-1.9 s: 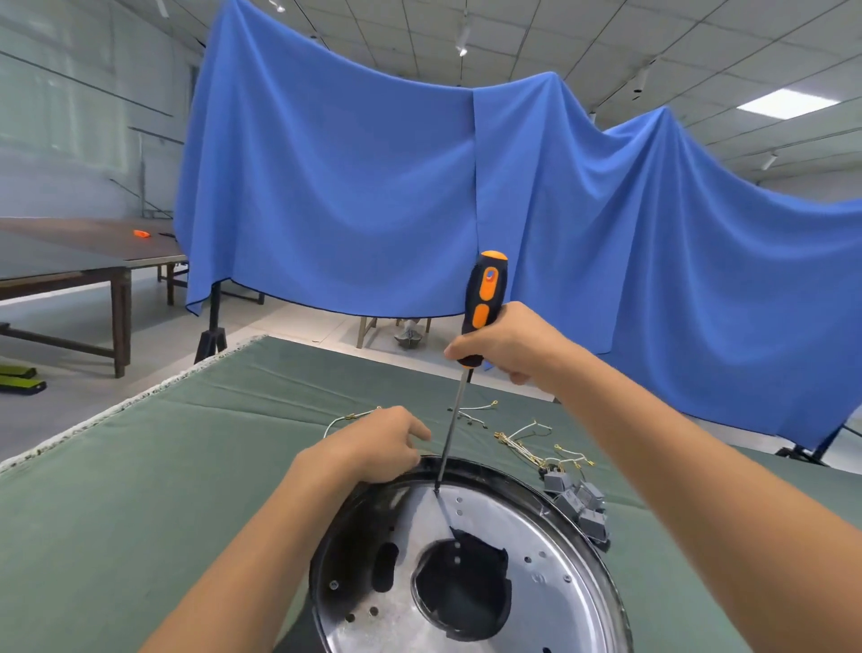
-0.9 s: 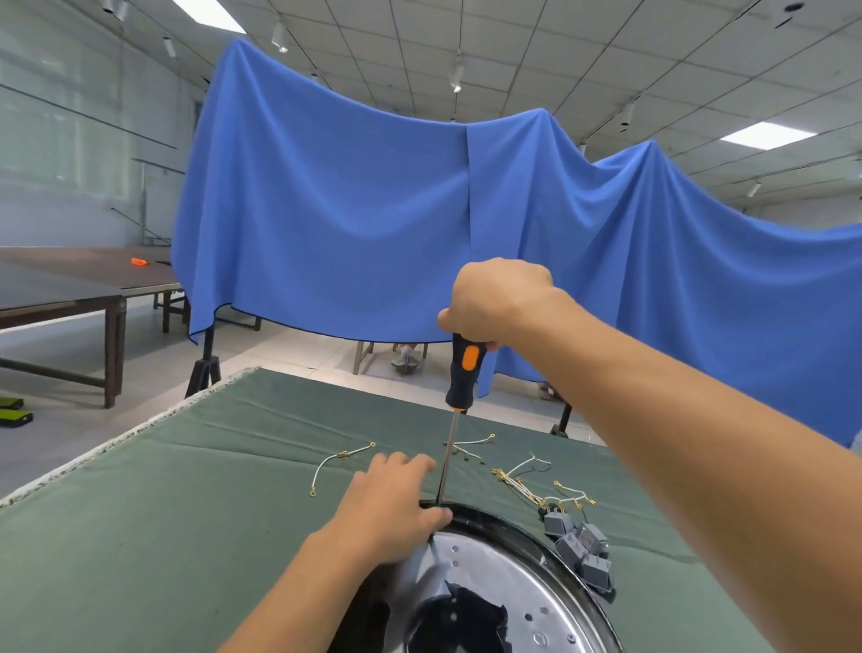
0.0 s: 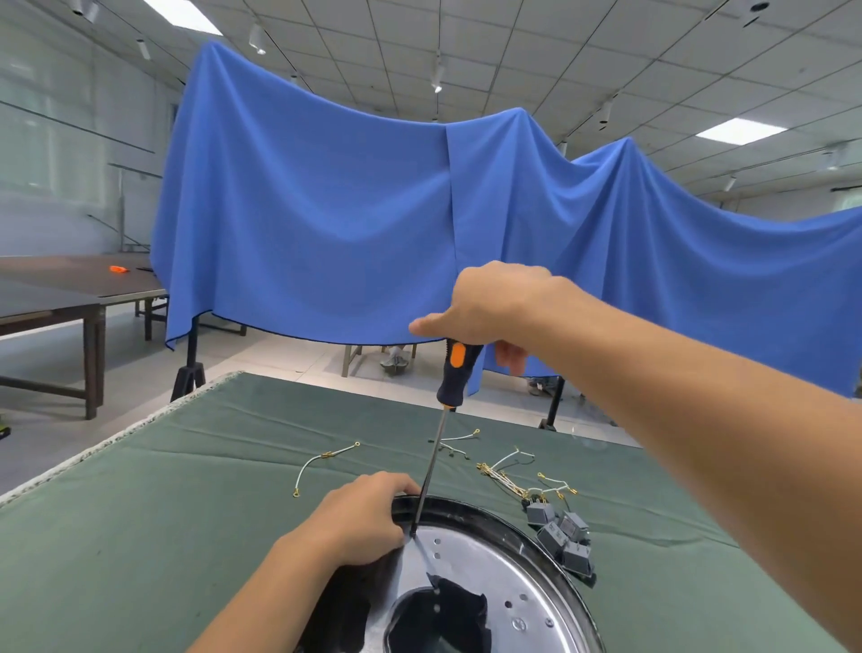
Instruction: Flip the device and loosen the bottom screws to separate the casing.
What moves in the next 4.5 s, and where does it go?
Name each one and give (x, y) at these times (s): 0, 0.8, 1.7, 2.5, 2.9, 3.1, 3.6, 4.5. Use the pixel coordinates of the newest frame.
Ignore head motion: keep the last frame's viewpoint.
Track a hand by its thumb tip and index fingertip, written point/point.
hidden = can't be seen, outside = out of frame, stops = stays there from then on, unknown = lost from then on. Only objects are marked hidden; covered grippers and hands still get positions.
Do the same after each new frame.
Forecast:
black and orange screwdriver: (450, 394) (433, 396) (430, 397) (424, 396) (422, 392) (432, 397) (435, 394) (456, 395)
left hand: (402, 527)/(428, 491) (392, 514)/(422, 490) (395, 516)/(423, 493) (397, 515)/(423, 493) (401, 516)/(422, 490) (402, 518)/(423, 489) (402, 517)/(422, 489) (377, 503)/(414, 505)
right hand: (425, 324)/(473, 331) (426, 337)/(428, 332) (429, 329)/(418, 326) (413, 318)/(408, 317) (416, 329)/(405, 327) (403, 305)/(424, 322) (425, 330)/(424, 325) (443, 306)/(475, 323)

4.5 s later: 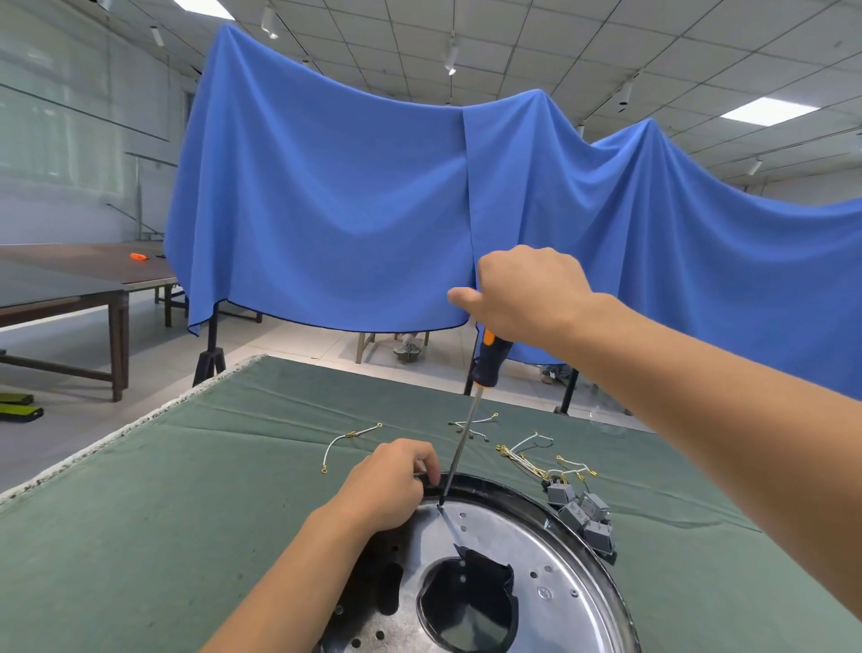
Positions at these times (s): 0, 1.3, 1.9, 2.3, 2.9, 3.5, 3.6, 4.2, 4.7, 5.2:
black and orange screwdriver: (483, 374) (489, 376) (492, 376) (499, 357) (498, 402) (461, 492) (457, 491) stops
left hand: (403, 479)/(439, 482) (428, 496)/(448, 490) (445, 501)/(442, 496) (438, 490)/(441, 493) (449, 464)/(445, 466) (385, 427)/(388, 422) (354, 429)/(359, 423) (320, 488)/(333, 468) (306, 473)/(310, 469) (277, 488)/(268, 503)
right hand: (471, 287)/(504, 304) (480, 285)/(496, 277) (479, 296)/(501, 284) (497, 262)/(509, 264) (501, 351)/(522, 365) (454, 512)/(464, 481) (449, 512)/(460, 481) (446, 515)/(453, 482) stops

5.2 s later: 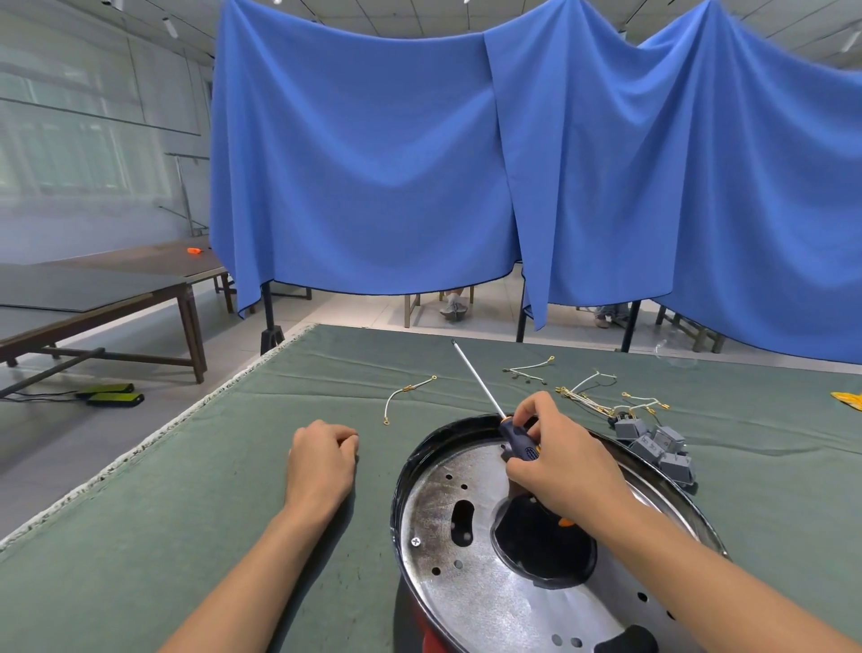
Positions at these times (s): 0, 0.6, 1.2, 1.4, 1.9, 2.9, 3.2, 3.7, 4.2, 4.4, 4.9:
black and orange screwdriver: (515, 434) (515, 434) (543, 401) (542, 365) (604, 327) (614, 339) (617, 338) (611, 347) (609, 356) (604, 347) (584, 322)
round cooker body with metal plate: (547, 541) (547, 541) (545, 536) (547, 530) (564, 520) (569, 514) (561, 535) stops
left hand: (345, 440)/(339, 454) (370, 435)/(370, 432) (429, 459)/(424, 459) (400, 453)/(414, 461) (509, 396)/(513, 388) (469, 426)/(495, 430) (479, 427)/(493, 429) (507, 437)/(527, 429) (509, 434)/(531, 427) (510, 432)/(533, 425) (515, 430)/(533, 421)
right hand: (510, 459)/(514, 426) (510, 461)/(514, 426) (549, 387)/(520, 389) (533, 393)/(515, 357) (585, 331)/(592, 319) (606, 298)/(642, 338) (614, 308)/(637, 342) (607, 312)/(636, 344) (603, 323)/(638, 356) (598, 318)/(643, 343) (566, 295)/(580, 312)

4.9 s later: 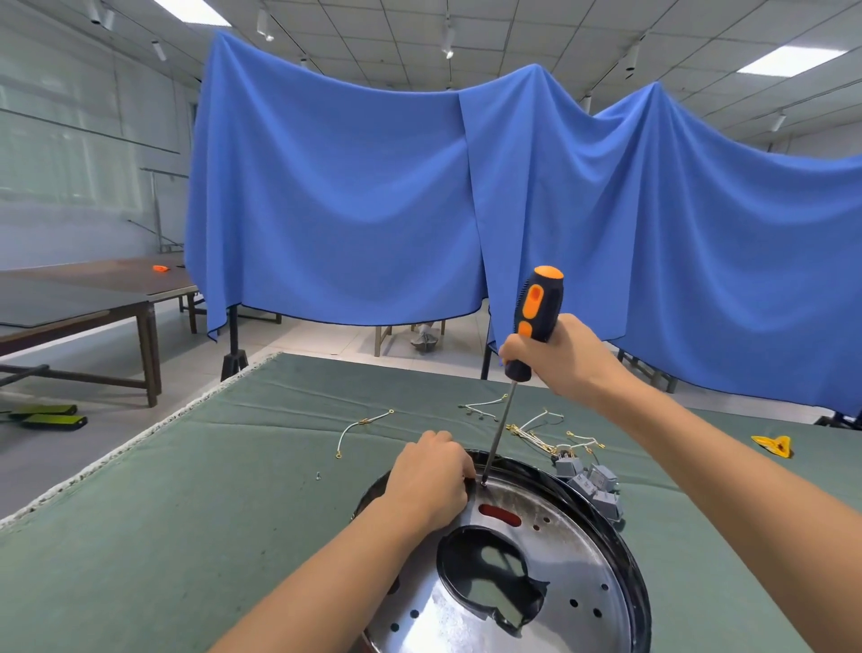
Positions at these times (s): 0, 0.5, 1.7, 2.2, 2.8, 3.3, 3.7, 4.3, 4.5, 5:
black and orange screwdriver: (519, 368) (517, 377) (503, 356) (508, 358) (500, 358) (502, 362) (506, 361) (511, 361) (501, 359) (513, 362)
left hand: (459, 466)/(477, 458) (486, 467)/(495, 470) (492, 459)/(483, 467) (468, 471)/(489, 467) stops
right hand: (503, 343)/(516, 358) (502, 353)/(529, 371) (497, 274)/(512, 284) (503, 282)/(517, 296) (500, 310)/(500, 305) (487, 314)/(495, 307) (498, 315)/(495, 304) (509, 288)/(509, 300) (477, 302)/(493, 308) (487, 277)/(517, 289)

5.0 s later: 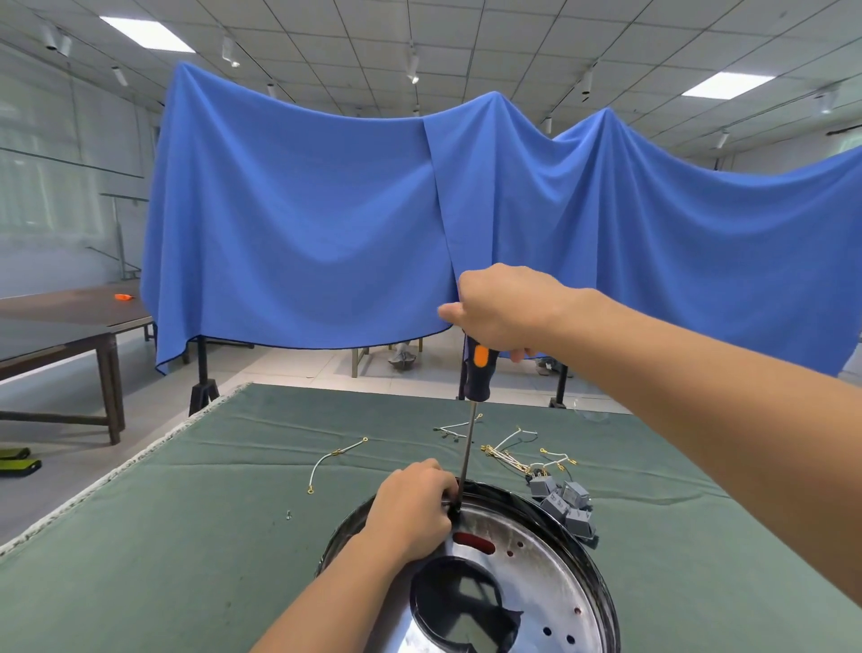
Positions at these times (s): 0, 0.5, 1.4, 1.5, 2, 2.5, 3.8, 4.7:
black and orange screwdriver: (477, 390) (469, 386) (476, 390) (472, 391) (464, 387) (467, 388) (455, 426) (417, 489)
left hand: (441, 496)/(460, 487) (444, 488)/(460, 485) (448, 491)/(459, 489) (447, 491)/(459, 488) (450, 493)/(458, 490) (450, 493)/(461, 491) (412, 432)/(414, 449) (283, 499)/(292, 504)
right hand: (448, 308)/(477, 319) (461, 331)/(460, 325) (442, 301)/(474, 311) (449, 306)/(460, 305) (433, 333)/(451, 312) (448, 322)/(463, 293) (443, 396)/(480, 377) (423, 498)/(447, 491)

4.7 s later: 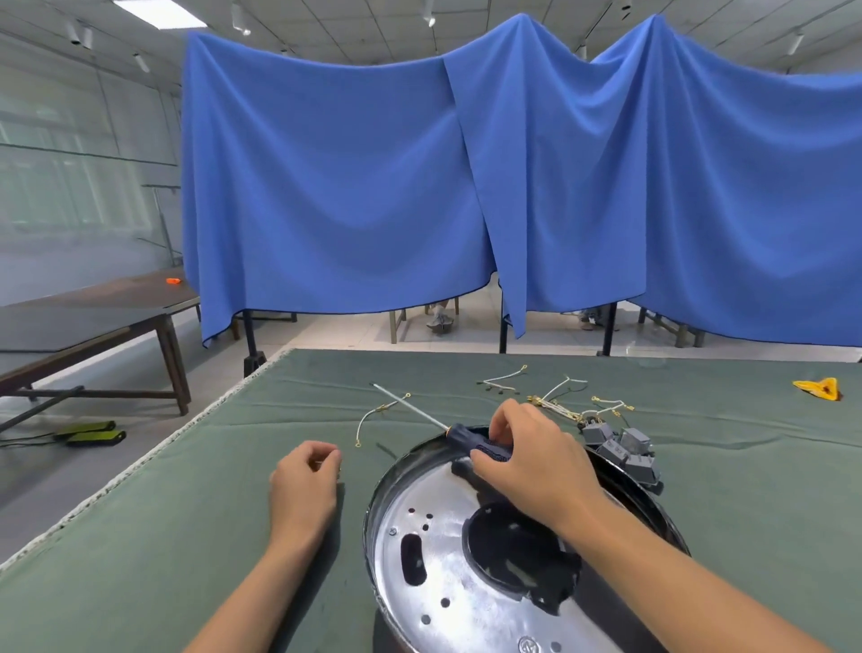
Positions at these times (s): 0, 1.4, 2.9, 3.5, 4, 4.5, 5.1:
black and orange screwdriver: (463, 438) (462, 439) (623, 353) (576, 358) (528, 353) (510, 359) (485, 331)
round cooker body with metal plate: (520, 552) (520, 552) (610, 529) (495, 572) (483, 564) stops
left hand: (332, 453)/(340, 457) (315, 454)/(328, 442) (513, 424)/(500, 434) (436, 448)/(447, 450) (423, 451)/(429, 446) (435, 447)/(446, 434) (479, 419)/(488, 421)
right hand: (471, 447)/(495, 439) (472, 447)/(493, 426) (623, 335)/(659, 333) (573, 305)/(606, 318) (518, 301)/(549, 307) (499, 309)/(527, 312) (466, 298)/(487, 299)

